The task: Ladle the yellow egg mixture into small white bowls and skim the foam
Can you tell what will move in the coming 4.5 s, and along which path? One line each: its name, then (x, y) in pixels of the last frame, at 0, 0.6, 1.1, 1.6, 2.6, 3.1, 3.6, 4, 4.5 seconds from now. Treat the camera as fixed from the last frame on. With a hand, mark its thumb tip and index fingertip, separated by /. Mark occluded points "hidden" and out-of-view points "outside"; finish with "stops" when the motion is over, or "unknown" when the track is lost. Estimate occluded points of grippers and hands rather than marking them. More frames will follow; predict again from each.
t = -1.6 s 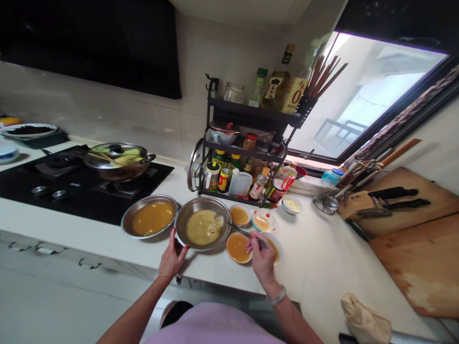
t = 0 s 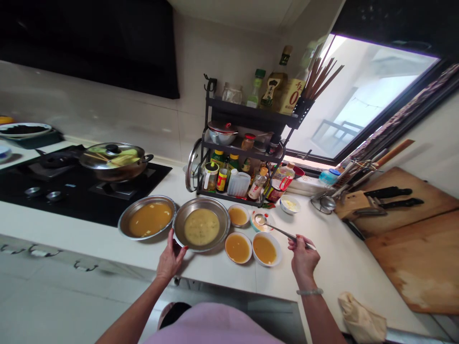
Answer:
small steel ladle: (281, 231) (246, 227) (261, 222) (275, 233) (257, 232) (208, 237) (188, 220) (208, 208) (254, 212)
left hand: (184, 244)/(172, 229) (184, 244)/(173, 229) (184, 244)/(171, 229) (184, 244)/(172, 228) (183, 243)/(172, 228) (194, 249)/(197, 231) (194, 225)/(199, 225) (211, 206)/(211, 204) (257, 209)/(258, 209)
right hand: (298, 233)/(298, 236) (264, 230)/(262, 230) (272, 237)/(268, 232) (285, 237)/(285, 236) (276, 234)/(276, 236) (213, 258)/(203, 254) (260, 231)/(259, 224) (279, 227)/(279, 230) (268, 223)/(269, 218)

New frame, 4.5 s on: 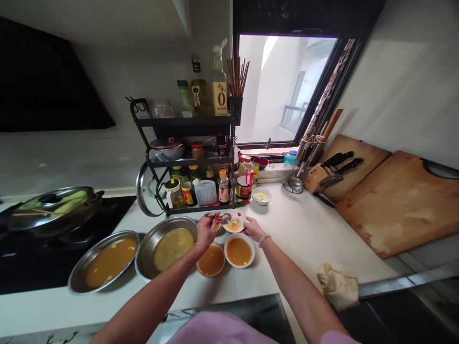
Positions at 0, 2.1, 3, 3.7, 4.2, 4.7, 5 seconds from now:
small steel ladle: (217, 218) (167, 230) (158, 238) (225, 219) (222, 219) (203, 218) (162, 236)
small white bowl with red pattern: (234, 223) (237, 219) (237, 218) stops
left hand: (217, 215)/(221, 214) (160, 229)/(164, 230) (159, 237)/(160, 233) (228, 219)/(231, 218) (220, 213)/(224, 219) (197, 212)/(200, 216) (157, 234)/(163, 235)

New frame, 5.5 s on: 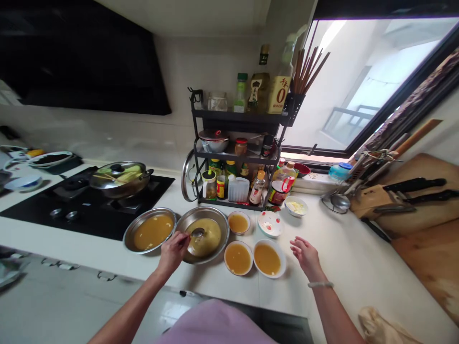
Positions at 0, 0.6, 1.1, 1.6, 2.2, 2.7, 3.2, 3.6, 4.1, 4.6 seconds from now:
small steel ladle: (187, 237) (175, 241) (200, 226) (222, 222) (208, 217) (182, 234) (196, 226) (224, 225) (218, 223) (210, 221)
left hand: (190, 237)/(190, 239) (172, 247)/(179, 245) (195, 230)/(205, 226) (221, 221)/(227, 224) (202, 214)/(208, 215) (177, 234)/(185, 234) (190, 229)/(198, 227) (223, 226)/(228, 227) (215, 218)/(219, 220) (203, 218)/(208, 217)
right hand: (294, 240)/(296, 237) (299, 273)/(302, 268) (301, 298)/(305, 293) (304, 308)/(307, 303) (300, 299)/(302, 294) (293, 292)/(297, 288) (281, 284)/(284, 282) (279, 284)/(283, 280) (282, 277)/(289, 273) (278, 273)/(285, 267)

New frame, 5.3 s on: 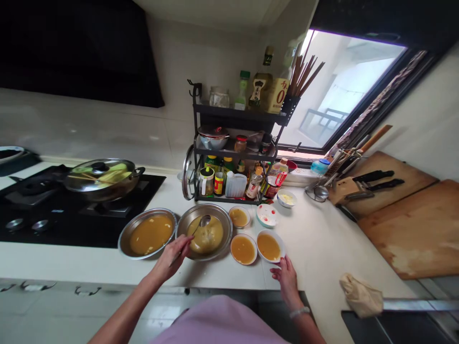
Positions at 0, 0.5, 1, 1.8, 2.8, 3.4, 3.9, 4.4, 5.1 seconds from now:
small steel ladle: (193, 235) (230, 220) (225, 218) (195, 227) (233, 221) (217, 218) (197, 233) (219, 222) (223, 219)
left hand: (188, 244)/(194, 239) (229, 224)/(234, 225) (221, 215)/(225, 216) (192, 225)/(196, 225) (233, 223)/(237, 224) (212, 215)/(216, 215) (195, 233)/(199, 233) (216, 224)/(222, 222) (219, 215)/(223, 216)

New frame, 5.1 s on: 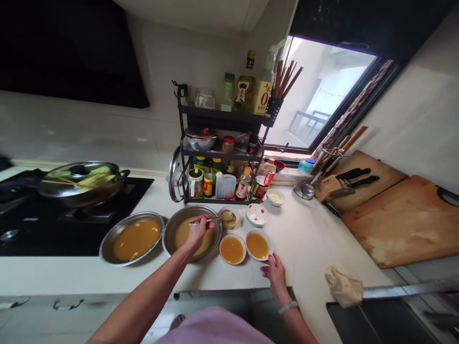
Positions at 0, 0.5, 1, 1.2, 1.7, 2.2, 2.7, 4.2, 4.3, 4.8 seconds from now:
small steel ladle: (211, 220) (190, 226) (185, 236) (201, 227) (220, 220) (210, 220) (185, 227) (221, 220) (221, 220) (212, 219)
left hand: (207, 216)/(211, 217) (185, 223)/(190, 224) (184, 246)/(190, 239) (198, 232)/(204, 228) (219, 221)/(222, 221) (204, 217)/(208, 216) (180, 224)/(185, 224) (222, 227)/(224, 226) (221, 224)/(223, 224) (208, 216)/(211, 216)

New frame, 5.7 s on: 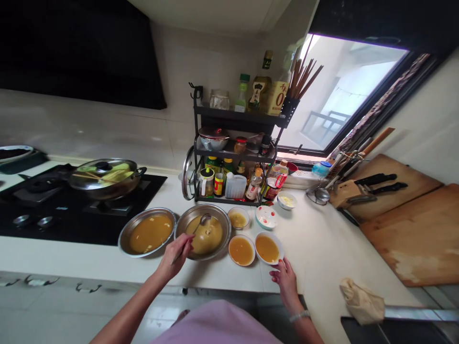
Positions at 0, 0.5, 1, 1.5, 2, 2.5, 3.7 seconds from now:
small steel ladle: (193, 235) (201, 227) (230, 221) (223, 219) (222, 219) (210, 222) (223, 220)
left hand: (191, 242)/(196, 237) (197, 227)/(203, 227) (231, 225)/(235, 226) (220, 215)/(223, 216) (216, 216)/(221, 217) (204, 218)/(208, 219) (222, 220)/(226, 221)

